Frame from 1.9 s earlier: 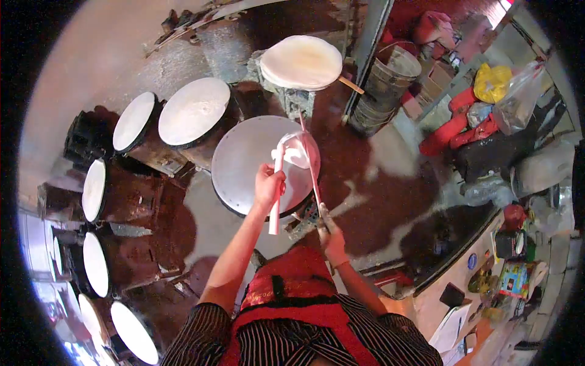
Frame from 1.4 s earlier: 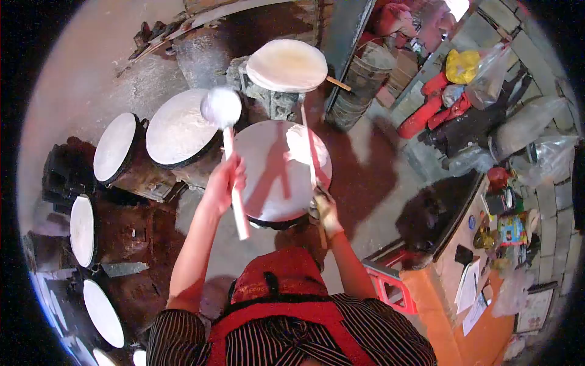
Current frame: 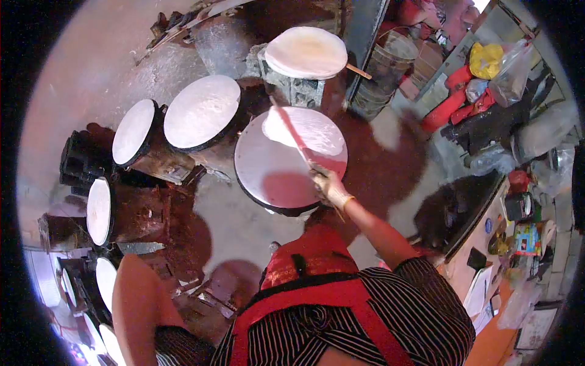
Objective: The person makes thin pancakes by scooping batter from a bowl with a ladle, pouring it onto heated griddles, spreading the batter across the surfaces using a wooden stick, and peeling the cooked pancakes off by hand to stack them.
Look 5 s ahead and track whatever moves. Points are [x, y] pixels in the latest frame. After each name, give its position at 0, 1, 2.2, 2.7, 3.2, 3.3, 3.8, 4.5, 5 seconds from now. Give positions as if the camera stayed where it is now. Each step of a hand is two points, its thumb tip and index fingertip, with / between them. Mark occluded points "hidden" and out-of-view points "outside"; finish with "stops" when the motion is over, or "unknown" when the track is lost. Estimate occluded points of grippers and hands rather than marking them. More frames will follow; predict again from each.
long wooden spreading stick: [304, 154] [308, 154] [299, 192] [241, 191] [244, 208] [250, 214] [292, 212] [327, 201] [347, 184]
left hand: outside [481, 308]/[475, 291] outside outside outside outside outside outside outside
right hand: [312, 176]/[310, 164] [343, 166]/[333, 160] [288, 249]/[291, 236] [229, 207]/[233, 198] [245, 221]/[243, 219] [255, 232]/[254, 226] [299, 238]/[297, 230] [354, 218]/[348, 214] [350, 199]/[349, 185]

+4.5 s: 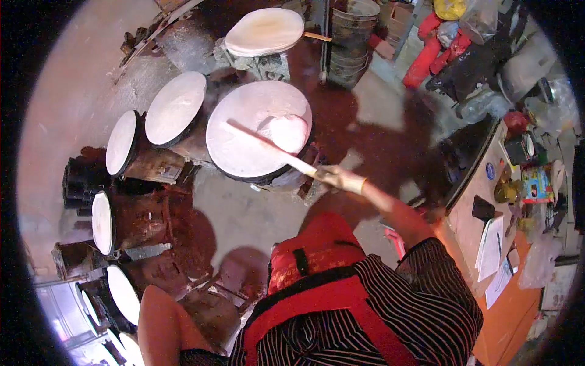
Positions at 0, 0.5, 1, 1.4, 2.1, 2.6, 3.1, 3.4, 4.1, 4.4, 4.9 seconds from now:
ladle with white handle: hidden hidden [216, 244] [241, 211] [236, 199] [186, 235] [127, 274] [117, 292] [89, 283] [92, 300] [123, 355]
long wooden spreading stick: [288, 158] [301, 135] [304, 143] [302, 150] [318, 129] [262, 193] [145, 191] [117, 231] [89, 271] [50, 250] [79, 339]
thin browned pancake: [101, 222] [101, 222] [101, 222] [101, 222] [101, 222] [101, 222] [101, 222] [101, 222] [101, 222] [84, 227] [102, 345]
left hand: outside [114, 346]/[109, 325] [224, 246]/[225, 250] [246, 215]/[249, 215] [233, 197]/[241, 195] [182, 242]/[186, 238] [131, 274]/[132, 275] [117, 290]/[118, 292] [89, 283]/[89, 280] [91, 300]/[91, 297] [122, 353]/[122, 352]
right hand: [318, 171]/[315, 169] [307, 149]/[305, 136] [312, 163]/[311, 153] [318, 161]/[313, 159] [323, 154]/[319, 146] [307, 214]/[300, 201] [178, 210]/[176, 209] [127, 233]/[129, 230] [90, 245]/[91, 243] [67, 245]/[69, 245] [83, 345]/[84, 344]

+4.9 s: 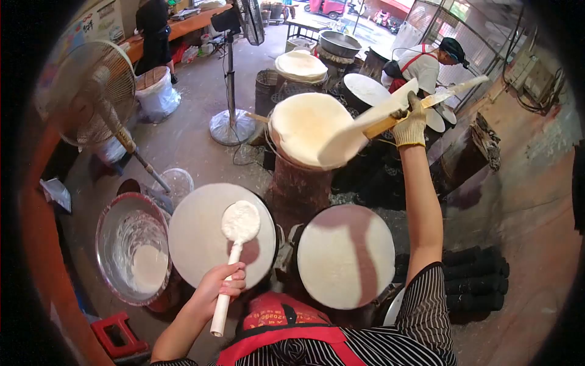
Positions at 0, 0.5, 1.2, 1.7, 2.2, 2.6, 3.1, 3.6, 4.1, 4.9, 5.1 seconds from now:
ladle with white handle: [233, 261] [191, 183] [398, 341] [443, 362] [455, 338] [448, 335] [388, 346] [358, 356] outside outside outside
long wooden spreading stick: [426, 103] [348, 148] [424, 335] outside [431, 355] [425, 359] [423, 362] [430, 334] [430, 339] [442, 341] [425, 356]
thin browned pancake: [366, 125] [312, 124] [318, 128] stops
left hand: [237, 264]/[241, 266] [191, 187]/[198, 189] [398, 344]/[399, 343] outside/[439, 361] [446, 342]/[449, 340] [437, 341]/[439, 339] [387, 352]/[387, 350] [362, 360]/[358, 363] outside outside outside
right hand: [410, 95]/[408, 99] [327, 150]/[326, 153] [406, 363]/[402, 358] outside [422, 363]/[418, 361] outside/[411, 362] outside/[413, 364] [424, 343]/[423, 340] [423, 355]/[425, 347] [438, 358]/[437, 351] outside

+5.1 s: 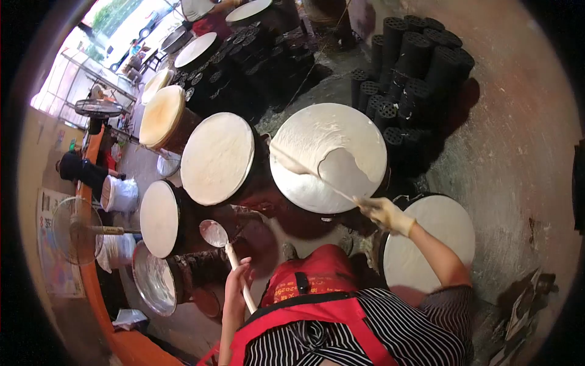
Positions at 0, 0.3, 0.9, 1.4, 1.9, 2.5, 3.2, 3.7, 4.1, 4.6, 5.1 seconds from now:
ladle with white handle: [234, 262] [228, 245] [179, 262] [182, 267] [196, 272] [230, 266] [247, 265] [233, 267] [237, 268] [294, 215] [232, 248]
long wooden spreading stick: [329, 186] [351, 195] [253, 162] [256, 219] [263, 222] [336, 227] [324, 191] [350, 218] [332, 212] [310, 230] [296, 227]
left hand: [246, 265]/[248, 259] [238, 253]/[242, 249] [187, 272]/[189, 266] [188, 274]/[190, 268] [203, 281]/[206, 276] [238, 275]/[243, 269] [253, 272]/[255, 272] [239, 272]/[238, 275] [243, 269]/[241, 274] [296, 212]/[296, 213] [235, 241]/[239, 247]
right hand: [366, 210]/[358, 202] [354, 217]/[353, 205] [248, 183]/[255, 174] [249, 233]/[247, 235] [268, 241]/[268, 234] [331, 251]/[330, 242] [336, 222]/[338, 210] [336, 232]/[341, 222] [334, 227]/[335, 219] [311, 255]/[314, 244] [315, 258]/[317, 246]

